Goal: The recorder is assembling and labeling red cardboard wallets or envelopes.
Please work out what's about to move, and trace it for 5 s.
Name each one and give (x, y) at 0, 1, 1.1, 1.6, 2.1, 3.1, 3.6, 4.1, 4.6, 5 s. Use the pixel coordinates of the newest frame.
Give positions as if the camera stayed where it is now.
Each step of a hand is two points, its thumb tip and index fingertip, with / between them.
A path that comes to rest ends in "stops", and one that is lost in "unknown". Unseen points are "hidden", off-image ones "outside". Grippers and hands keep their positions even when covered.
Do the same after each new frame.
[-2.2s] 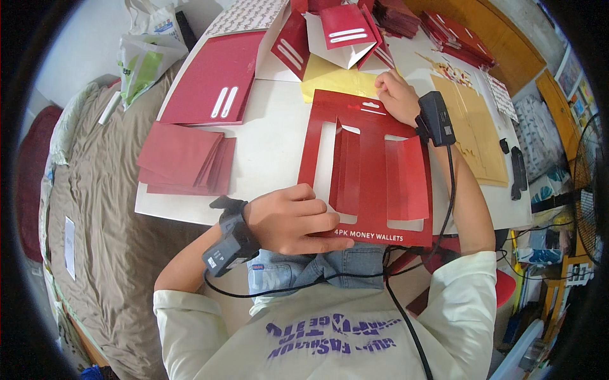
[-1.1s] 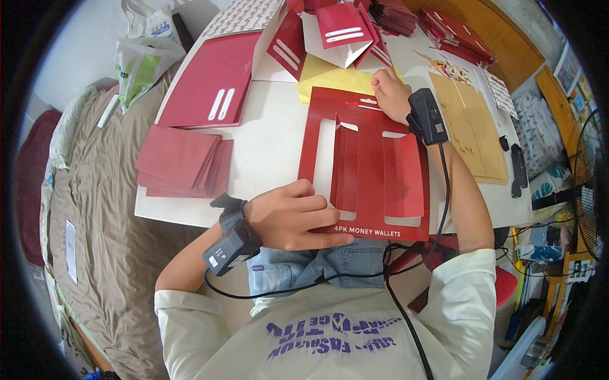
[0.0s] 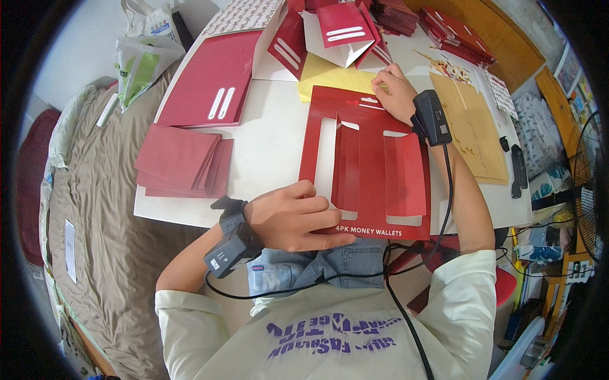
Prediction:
red cardboard money wallet box: (365, 161) (368, 162) (367, 162) (381, 180) (386, 165) (405, 140) (389, 140) (388, 144) (389, 134) (395, 130)
small clear sealing sticker: hidden hidden hidden hidden (424, 191) (429, 192) (434, 192) (433, 168) (459, 147) (437, 154)
left hand: (326, 235)/(351, 233) (325, 233)/(353, 236) (325, 232)/(354, 237) (330, 241)/(358, 249) (346, 215)/(378, 217) (348, 182)/(400, 169) (349, 194)/(398, 179) (363, 208)/(397, 191) (364, 196)/(396, 177) (374, 215)/(406, 190)
right hand: (375, 87)/(375, 82) (377, 90)/(381, 81) (377, 89)/(381, 80) (415, 90)/(424, 83) (437, 184)/(452, 180) (429, 204)/(439, 197) (426, 201)/(443, 190) (435, 178)/(474, 160) (428, 206)/(458, 171) (441, 194)/(452, 155)

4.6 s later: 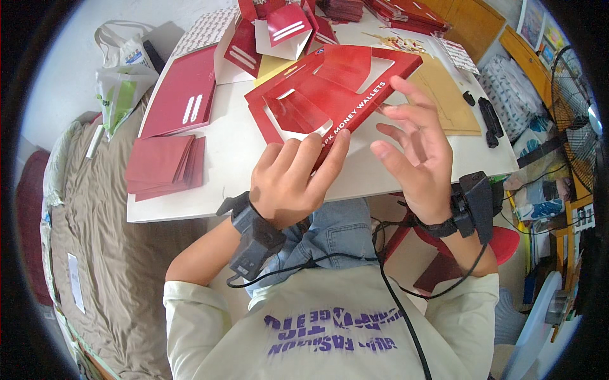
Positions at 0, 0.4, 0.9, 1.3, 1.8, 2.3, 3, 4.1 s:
red cardboard money wallet box: (326, 97) (327, 89) (318, 92) (307, 98) (284, 136) (284, 102) (267, 114) (326, 124)
small clear sealing sticker: (386, 85) (368, 97) (362, 89) hidden hidden hidden hidden hidden
left hand: (319, 159)/(341, 130) (335, 176)/(355, 142) (299, 162)/(328, 131) (320, 104)/(358, 73) (326, 127)/(368, 105) (332, 97)/(338, 78) (282, 133)/(295, 121) (296, 189)/(313, 166)
right hand: (375, 148)/(393, 107) (382, 132)/(384, 95) (368, 158)/(378, 97) (357, 167)/(353, 136) (354, 168)/(338, 159) (354, 153)/(343, 145) (342, 167)/(345, 164) (336, 211)/(338, 207)

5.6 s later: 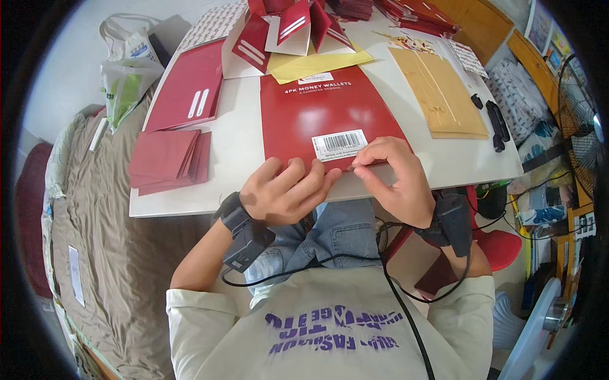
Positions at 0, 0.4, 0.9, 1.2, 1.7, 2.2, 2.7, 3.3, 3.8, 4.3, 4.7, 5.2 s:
left hand: (311, 180)/(333, 168) (313, 175)/(333, 169) (309, 174)/(332, 168) (310, 174)/(332, 169) (310, 174)/(340, 167) (313, 173)/(343, 164) (315, 171)/(342, 159) (302, 169)/(330, 156) (311, 172)/(335, 156) (308, 171)/(337, 163) (308, 171)/(338, 161) (312, 170)/(338, 157)
right hand: (357, 173)/(364, 162) (361, 162)/(366, 154) (354, 165)/(364, 138) (354, 164)/(363, 138) (353, 162)/(361, 139) (363, 163)/(359, 144) (362, 173)/(356, 161) (376, 176)/(377, 173) (363, 165)/(368, 133) (365, 165)/(368, 132) (359, 163)/(357, 138) (357, 161)/(351, 140)

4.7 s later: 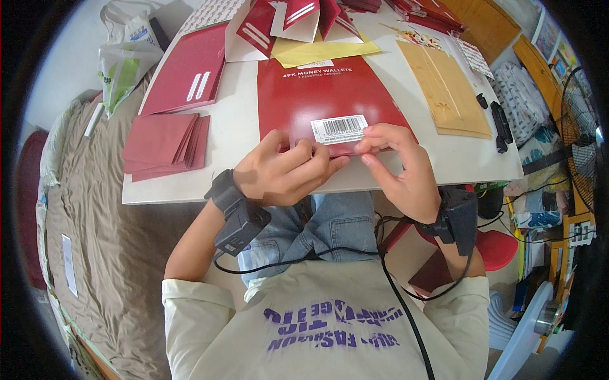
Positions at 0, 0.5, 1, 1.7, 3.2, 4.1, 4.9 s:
right hand: (365, 158)/(364, 132) (363, 156)/(360, 134) (363, 157)/(358, 130) (365, 158)/(353, 130) (357, 146)/(333, 111) (367, 155)/(358, 144) (362, 169)/(367, 153)

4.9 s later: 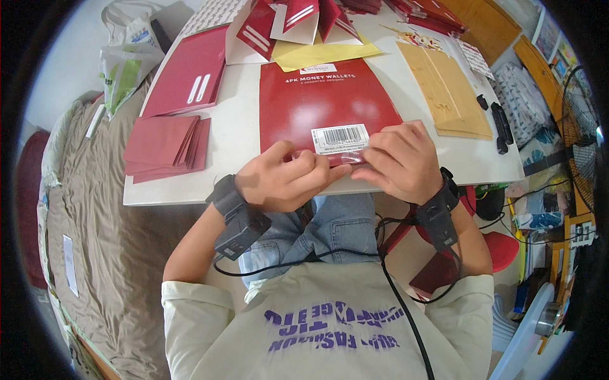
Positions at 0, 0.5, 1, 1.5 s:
left hand: (315, 171)/(350, 161) (314, 171)/(350, 162) (315, 170)/(348, 161) (312, 173)/(338, 167)
right hand: (363, 171)/(367, 155) (364, 170)/(361, 157) (359, 167)/(358, 155) (369, 174)/(357, 166)

